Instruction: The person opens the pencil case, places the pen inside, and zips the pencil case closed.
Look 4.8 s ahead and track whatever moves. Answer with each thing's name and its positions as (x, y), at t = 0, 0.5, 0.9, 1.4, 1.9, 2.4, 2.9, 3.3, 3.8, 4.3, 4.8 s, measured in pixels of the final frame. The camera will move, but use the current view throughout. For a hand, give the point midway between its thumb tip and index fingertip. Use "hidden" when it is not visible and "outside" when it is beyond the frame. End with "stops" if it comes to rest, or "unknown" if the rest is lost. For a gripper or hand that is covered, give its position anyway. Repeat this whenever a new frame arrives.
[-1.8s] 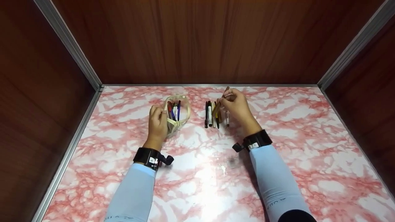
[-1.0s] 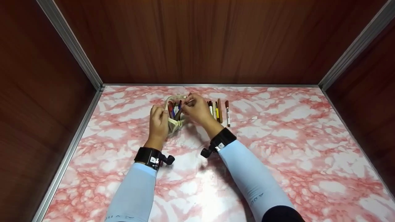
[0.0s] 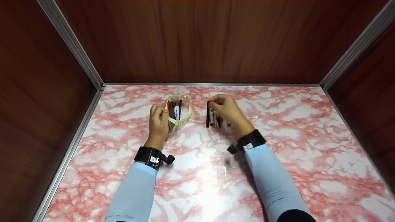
white marker with red cap: (228, 114) (228, 114) (228, 114) (228, 113) (230, 114) (232, 115) (232, 115) (233, 115) (227, 105) (208, 101) (183, 107)
right hand: (213, 101) (234, 100) (235, 104) (231, 102) (233, 104) (232, 110) (235, 108) (236, 106) (232, 99) (212, 96) (187, 105)

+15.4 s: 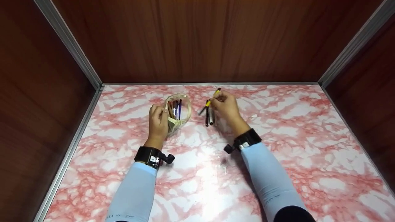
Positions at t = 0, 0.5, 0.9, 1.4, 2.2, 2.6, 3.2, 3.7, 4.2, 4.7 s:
yellow and black pen: (209, 102) (183, 107) (171, 110) stops
right hand: (215, 98) (187, 105) (178, 110) (203, 102) (216, 109) (217, 111) (222, 111) (223, 103) (224, 101) (221, 96)

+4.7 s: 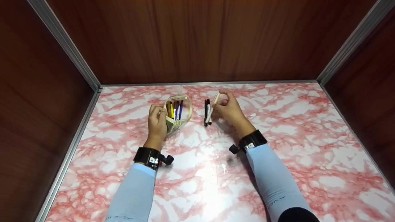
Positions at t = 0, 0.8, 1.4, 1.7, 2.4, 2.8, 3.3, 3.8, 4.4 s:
cream pen: (212, 107) (177, 111) (182, 113) stops
right hand: (219, 96) (185, 104) (206, 103) (214, 103) (212, 104) (212, 105) (215, 109) (218, 109) (218, 99)

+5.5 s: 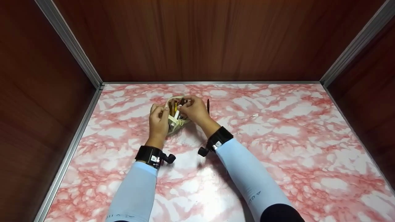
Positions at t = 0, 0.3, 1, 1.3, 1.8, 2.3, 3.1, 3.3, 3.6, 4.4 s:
thin black pen: (208, 107) (208, 107) (208, 107) (208, 112) (211, 109) (216, 107) (218, 110) (213, 109) (207, 105) (178, 112)
right hand: (184, 101) (183, 105) (211, 105) (209, 108) (210, 112) (218, 108) (219, 106) (216, 104) (211, 102) (181, 108)

